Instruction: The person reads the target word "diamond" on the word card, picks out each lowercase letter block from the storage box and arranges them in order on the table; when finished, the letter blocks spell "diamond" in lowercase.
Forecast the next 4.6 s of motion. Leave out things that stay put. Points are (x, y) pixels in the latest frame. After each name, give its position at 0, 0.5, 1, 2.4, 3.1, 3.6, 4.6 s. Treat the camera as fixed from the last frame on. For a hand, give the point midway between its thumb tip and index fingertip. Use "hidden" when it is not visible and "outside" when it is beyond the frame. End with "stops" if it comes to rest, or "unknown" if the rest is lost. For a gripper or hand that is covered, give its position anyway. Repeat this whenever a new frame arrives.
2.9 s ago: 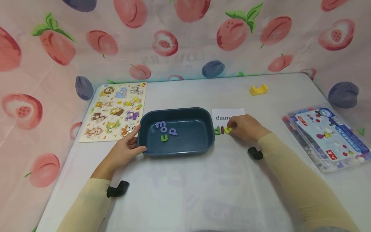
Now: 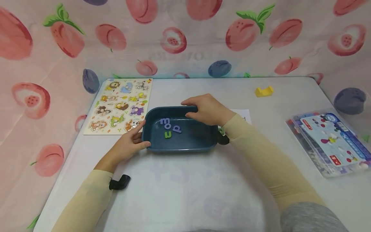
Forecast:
purple letter m block: (165, 121) (165, 121) (165, 121) (165, 126) stops
right hand: (185, 110) (173, 114) (167, 120) (168, 129) stops

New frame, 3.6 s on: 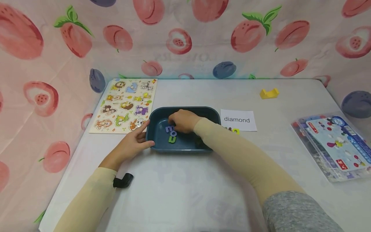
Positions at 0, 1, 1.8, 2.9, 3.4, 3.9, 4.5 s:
purple letter m block: (170, 129) (169, 128) (169, 123) (196, 116) (215, 116) (233, 121) (242, 126)
right hand: (173, 126) (172, 127) (173, 122) (199, 117) (219, 117) (237, 122) (245, 127)

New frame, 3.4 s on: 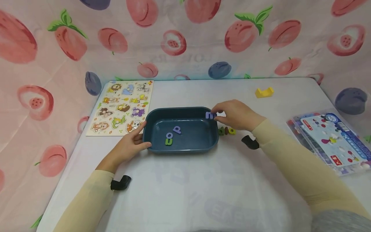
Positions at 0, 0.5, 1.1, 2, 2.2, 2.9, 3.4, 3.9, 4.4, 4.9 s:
purple letter m block: (210, 116) (229, 120) (238, 125) (242, 130) stops
right hand: (215, 117) (233, 122) (240, 126) (245, 130) (244, 130) (243, 130) (243, 131) (243, 131) (244, 120) (227, 112)

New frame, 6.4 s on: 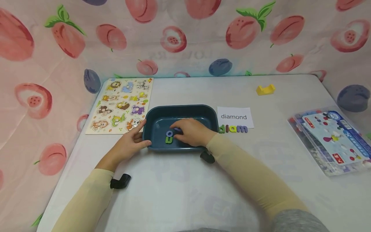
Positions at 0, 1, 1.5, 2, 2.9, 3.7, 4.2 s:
purple letter o block: (169, 134) (170, 135) (175, 133) (177, 135) (177, 135) (175, 134) (191, 124)
right hand: (174, 132) (172, 136) (176, 133) (175, 134) (175, 135) (175, 132) (192, 123)

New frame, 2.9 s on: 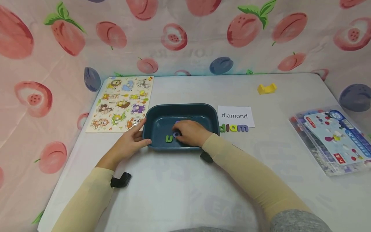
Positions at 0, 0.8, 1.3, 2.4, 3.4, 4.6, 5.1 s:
purple letter o block: (177, 134) (175, 133) (191, 123) (243, 119) (252, 126) stops
right hand: (175, 134) (175, 131) (192, 122) (244, 119) (252, 125) (251, 127) (254, 122)

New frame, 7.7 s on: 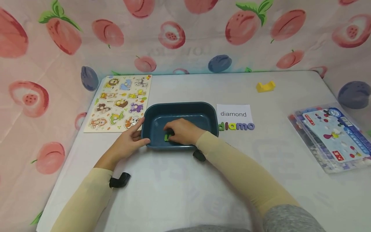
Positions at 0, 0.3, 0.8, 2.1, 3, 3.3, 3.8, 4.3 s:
green letter n block: (168, 137) (168, 138) (167, 138) (169, 134) (168, 134) (172, 132) (185, 127) (209, 118)
right hand: (167, 134) (167, 136) (166, 138) (169, 132) (169, 133) (173, 132) (186, 128) (211, 120)

